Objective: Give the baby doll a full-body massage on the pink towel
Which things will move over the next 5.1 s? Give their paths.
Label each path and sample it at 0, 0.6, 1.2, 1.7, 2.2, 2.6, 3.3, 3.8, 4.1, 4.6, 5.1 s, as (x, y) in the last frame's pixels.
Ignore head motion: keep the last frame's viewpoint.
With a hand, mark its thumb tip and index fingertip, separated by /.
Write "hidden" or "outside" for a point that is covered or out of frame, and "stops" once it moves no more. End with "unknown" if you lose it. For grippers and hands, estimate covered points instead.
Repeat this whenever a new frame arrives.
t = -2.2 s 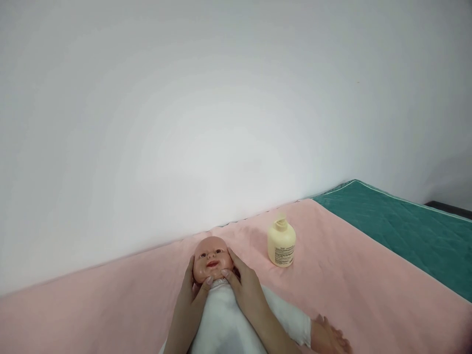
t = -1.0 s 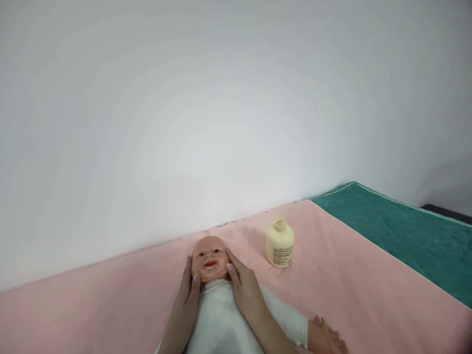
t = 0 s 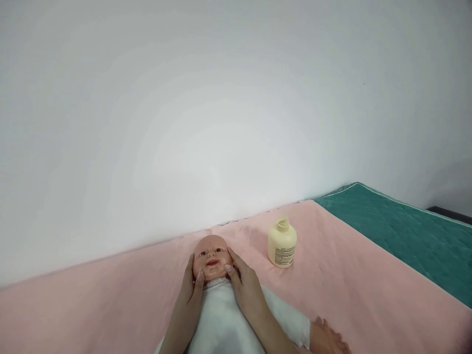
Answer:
baby doll in white outfit: (222, 319) (223, 320) (223, 320) (224, 320) (222, 321) (222, 322) (221, 328) stops
left hand: (198, 264)/(191, 253) (210, 270)/(193, 253) (208, 268)/(193, 252) (205, 268)/(192, 254) (194, 266)/(191, 253) (196, 266)/(191, 253) (269, 210)/(270, 233) (280, 211)/(284, 229) (278, 211)/(282, 229) (252, 240)/(256, 229) outside/(209, 304)
right hand: (228, 263)/(228, 246) (221, 271)/(229, 246) (222, 268)/(229, 246) (224, 269)/(229, 246) (228, 261)/(228, 245) (225, 263)/(227, 247) (298, 237)/(287, 216) (292, 239)/(285, 217) (294, 238)/(285, 217) (262, 253)/(251, 229) unknown

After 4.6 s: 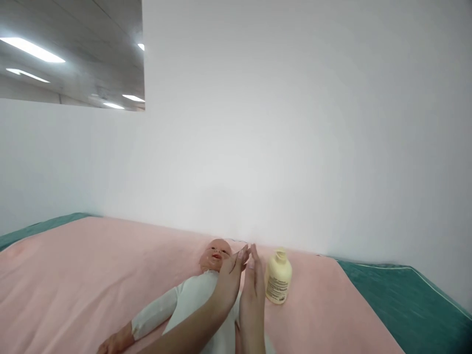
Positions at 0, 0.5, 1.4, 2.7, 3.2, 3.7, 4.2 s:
baby doll in white outfit: (204, 310) (204, 310) (199, 318) (203, 323) stops
left hand: (249, 252)/(256, 248) (204, 313)/(207, 273) (178, 275)/(190, 277) (189, 296)/(197, 279) (177, 298)/(189, 286) (182, 291)/(190, 281) (203, 351)/(217, 346)

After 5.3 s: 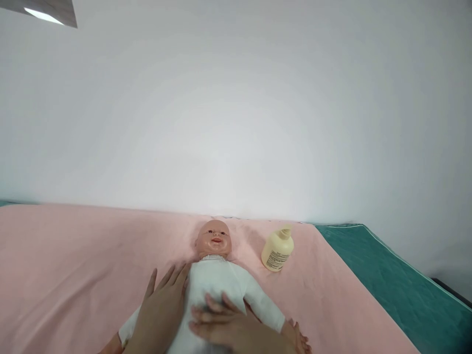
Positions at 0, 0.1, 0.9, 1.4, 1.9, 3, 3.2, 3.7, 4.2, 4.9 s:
baby doll in white outfit: (209, 303) (209, 304) (210, 304) (210, 305) (210, 305) (207, 304) (207, 304) (211, 315) (209, 327) (208, 320)
left hand: (177, 290)/(192, 269) (174, 293)/(191, 270) (193, 284)/(202, 269) (224, 345)/(239, 312) (204, 293)/(211, 266) (178, 291)/(190, 268) (179, 289)/(190, 268) (180, 293)/(192, 278) outside outside
right hand: outside/(192, 317) outside/(183, 326) (219, 328)/(227, 270) (229, 353)/(233, 273) (226, 350)/(233, 274) (206, 310)/(211, 267) (207, 310)/(211, 269) (248, 347)/(237, 317) outside/(245, 338) unknown

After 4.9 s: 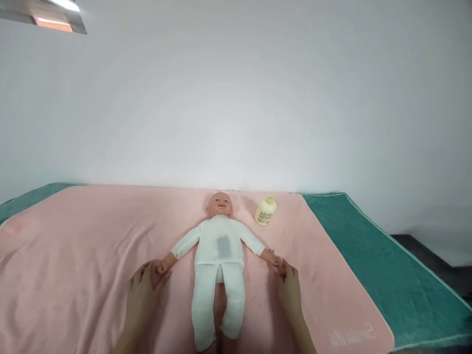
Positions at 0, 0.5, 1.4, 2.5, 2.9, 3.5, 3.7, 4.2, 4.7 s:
left hand: (162, 275)/(161, 263) (161, 258)/(159, 250) (212, 256)/(222, 244) unknown

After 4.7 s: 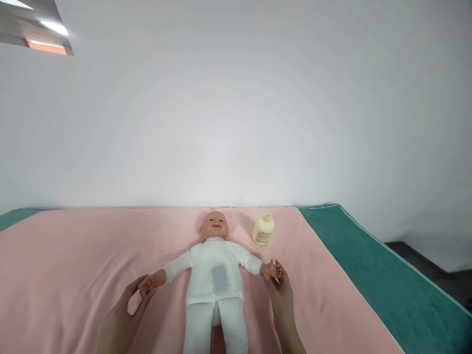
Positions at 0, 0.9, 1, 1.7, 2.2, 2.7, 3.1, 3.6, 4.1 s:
left hand: (147, 288)/(145, 281) (203, 291)/(206, 271) (200, 290)/(203, 271) unknown

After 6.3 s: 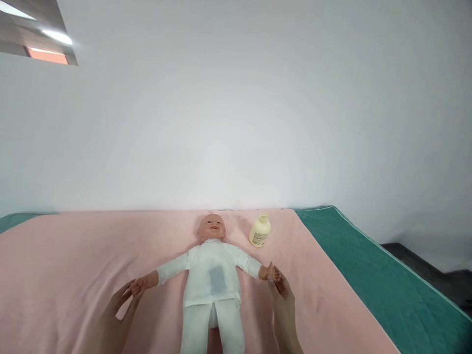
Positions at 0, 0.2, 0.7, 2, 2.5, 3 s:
left hand: (136, 288)/(135, 285) (168, 286)/(164, 274) (209, 298)/(212, 281) unknown
right hand: (270, 273)/(267, 265) (260, 274)/(259, 261) (228, 295)/(219, 279) (278, 286)/(275, 276) (265, 272)/(266, 258) (224, 295)/(217, 283)

